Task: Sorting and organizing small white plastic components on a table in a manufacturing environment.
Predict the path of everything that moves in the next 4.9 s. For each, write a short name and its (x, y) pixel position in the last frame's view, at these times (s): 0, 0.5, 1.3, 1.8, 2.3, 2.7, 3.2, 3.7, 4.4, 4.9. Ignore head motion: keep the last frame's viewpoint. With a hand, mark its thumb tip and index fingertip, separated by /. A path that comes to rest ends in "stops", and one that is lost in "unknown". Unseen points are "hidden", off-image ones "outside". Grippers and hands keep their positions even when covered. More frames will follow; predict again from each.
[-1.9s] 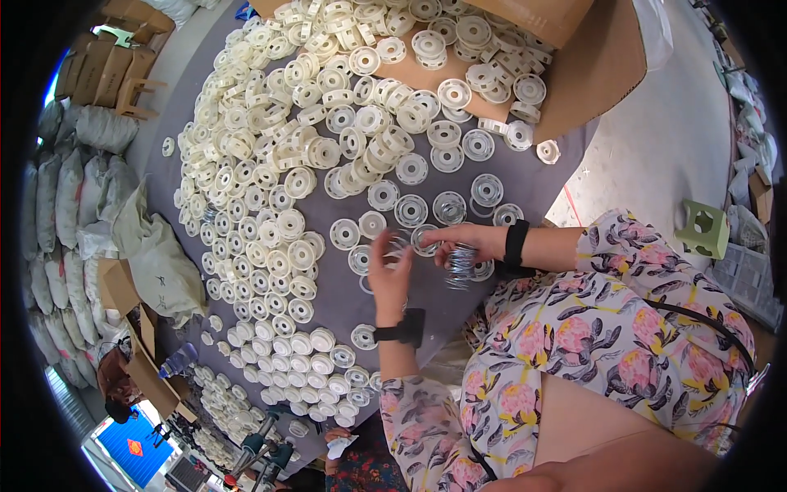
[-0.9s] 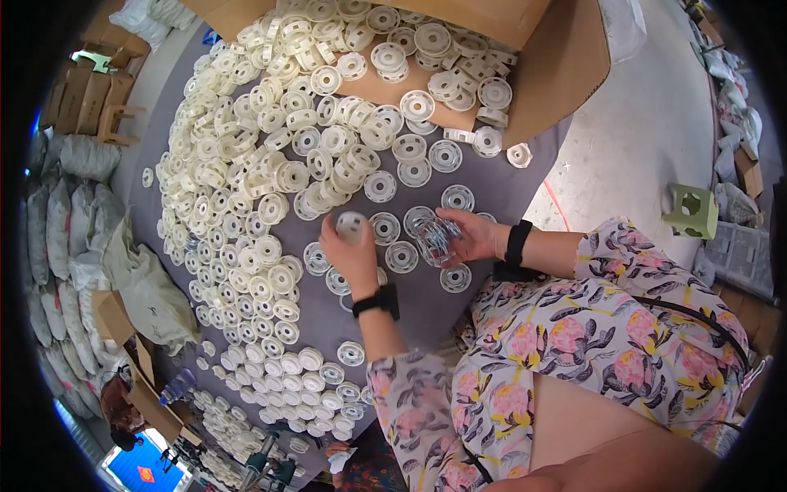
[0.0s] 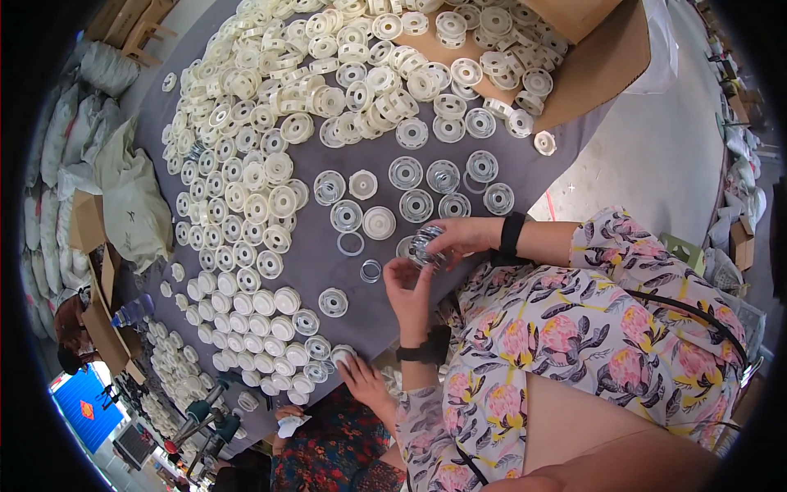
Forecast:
bunch of metal spring rings: (427, 246) (446, 197) (437, 257) (449, 226) (470, 194) (474, 181) (473, 181) (479, 169) (486, 158) (496, 150)
white plastic disc: (412, 133) (412, 133) (412, 133) (412, 133) (412, 133) (420, 139) (404, 141) (416, 157) stops
white plastic disc: (448, 128) (448, 128) (448, 128) (448, 128) (448, 128) (448, 128) (448, 128) (448, 128) (448, 128) (442, 147)
left hand: (422, 267)/(404, 257) (395, 269)/(400, 265) (421, 268)/(406, 259) (431, 255)/(410, 238) (415, 174)/(396, 152) (417, 149)/(401, 139) (407, 154)/(386, 130) (412, 174)/(393, 152) (470, 163)/(468, 160) (444, 160)/(428, 138)
right hand: (423, 247)/(416, 249) (441, 190)/(432, 194) (443, 277)/(429, 255) (442, 237)/(442, 232) (455, 177)/(451, 183) (461, 161)/(460, 168) (462, 160)/(460, 168) (477, 152)/(467, 155) (488, 169)/(480, 148) (490, 161)/(486, 136)

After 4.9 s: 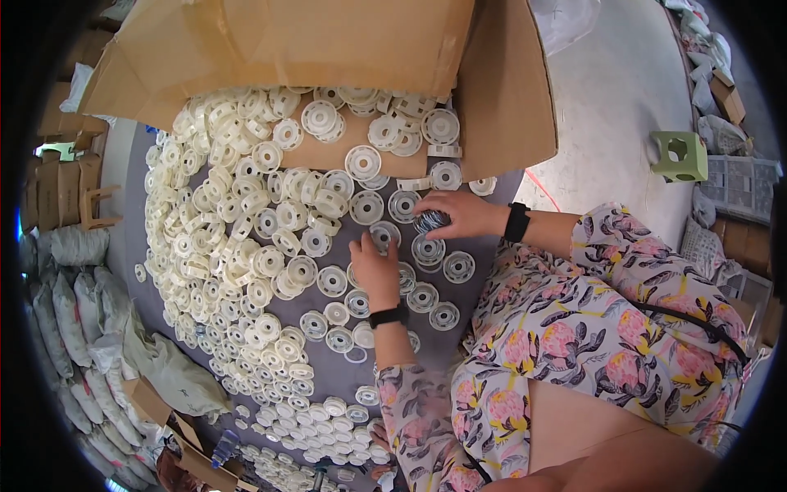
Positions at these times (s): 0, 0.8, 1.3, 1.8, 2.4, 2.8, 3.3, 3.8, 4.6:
bunch of metal spring rings: (432, 221) (420, 225) (420, 234) (421, 209) (422, 205) (427, 210) (413, 228) (359, 232) (377, 238)
white plastic disc: (384, 236) hidden hidden (384, 264) stops
white plastic disc: hidden (318, 239) (318, 239) (318, 239) (318, 239) (322, 239) (339, 249) (341, 253) hidden
left hand: (392, 245)/(367, 233) (421, 241)/(407, 228) (403, 240)/(406, 250) (396, 227)/(384, 237) (361, 229)/(372, 244) (353, 232)/(340, 243) (352, 250)/(322, 239) (354, 265)/(326, 252) (334, 253)/(323, 237)
right hand: (430, 238)/(416, 211) (420, 230)/(408, 218) (426, 249)/(404, 227) (418, 218)/(406, 203) (417, 231)/(404, 204) (421, 231)/(410, 205) (406, 246)/(401, 227) (361, 248)/(353, 223) (366, 220)/(361, 225)

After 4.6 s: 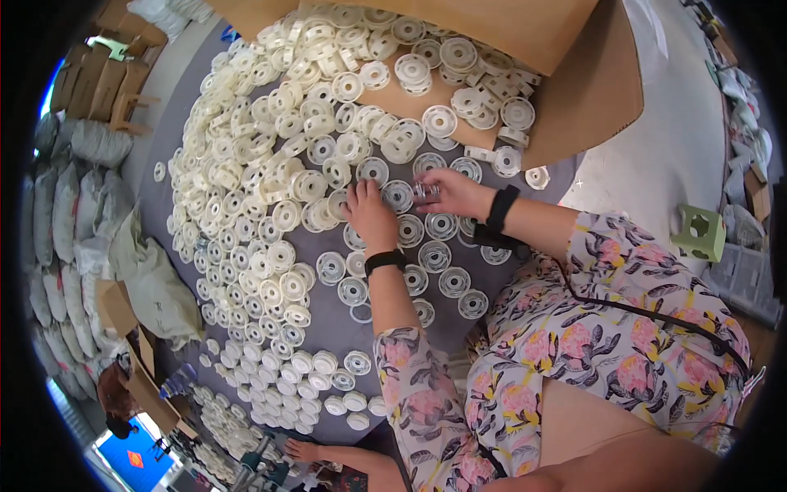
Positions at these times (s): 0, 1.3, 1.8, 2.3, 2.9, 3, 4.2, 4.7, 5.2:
bunch of metal spring rings: (425, 193) (418, 235) (411, 238) (411, 239) (441, 189) (445, 189) hidden hidden hidden
white plastic disc: hidden (358, 235) (358, 235) (358, 235) (353, 236) (351, 235) (387, 230) stops
white plastic disc: (496, 250) (496, 250) (496, 250) (496, 250) (496, 250) (496, 250) (507, 212) stops
white plastic disc: (507, 161) (507, 161) (507, 161) (507, 161) (507, 161) (507, 161) (507, 161) (507, 161) (496, 173)
left hand: (376, 199)/(372, 180) (422, 249)/(404, 230) (415, 248)/(401, 233) (392, 250)/(404, 242) (362, 237)/(341, 227) (360, 228)/(342, 217) (505, 232)/(506, 222) (485, 244)/(488, 234) (467, 258)/(465, 246)
right hand: (422, 173)/(413, 178) (409, 221)/(418, 236) (411, 223)/(413, 227) (419, 250)/(408, 227) (430, 200)/(429, 191) (433, 197)/(431, 193) (527, 199)/(520, 197) (510, 220)/(502, 205) (497, 187)/(501, 178)

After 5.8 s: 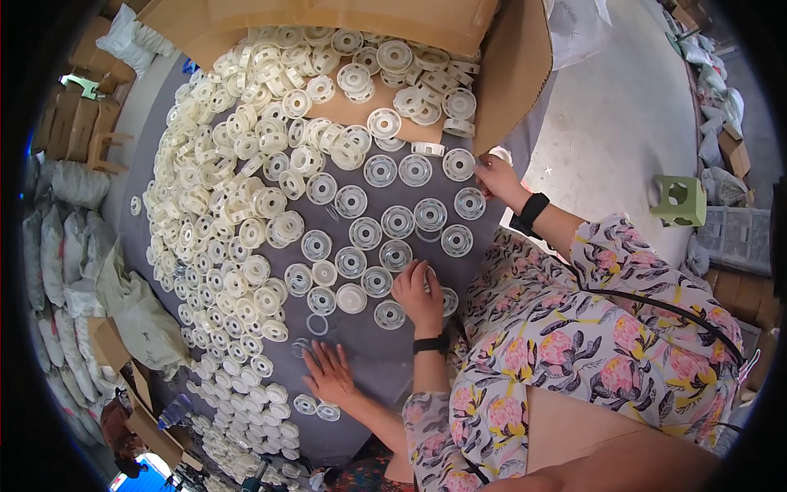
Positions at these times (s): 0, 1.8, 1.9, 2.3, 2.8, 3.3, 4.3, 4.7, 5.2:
white plastic disc: (414, 170) (380, 192) (378, 192) (338, 194) (338, 194) (338, 194) hidden hidden hidden
white plastic disc: (456, 240) (429, 238) (428, 238) (422, 259) (429, 241) (422, 244) hidden hidden hidden
white plastic disc: (390, 315) (368, 330) (367, 330) (363, 338) hidden hidden hidden hidden hidden
white plastic disc: (446, 301) (398, 320) (398, 320) (387, 336) (392, 329) (392, 329) hidden hidden hidden
white plastic disc: hidden hidden hidden hidden hidden hidden (324, 192) (324, 192) (352, 213)
left hand: (428, 274)/(424, 264) (421, 309)/(370, 301) (419, 308)/(368, 299) (425, 340)/(390, 342) (322, 312)/(328, 279) (293, 254)/(288, 228) (298, 316)/(285, 296) (400, 351)/(362, 360) (243, 289)/(222, 291)
right hand: (475, 168)/(477, 166) (408, 236)/(383, 198) (407, 240)/(379, 201) (401, 252)/(373, 216) (403, 214)/(378, 186) (369, 233)/(350, 197) (358, 335)/(314, 322) (308, 269)/(282, 247) (355, 216)/(328, 191)

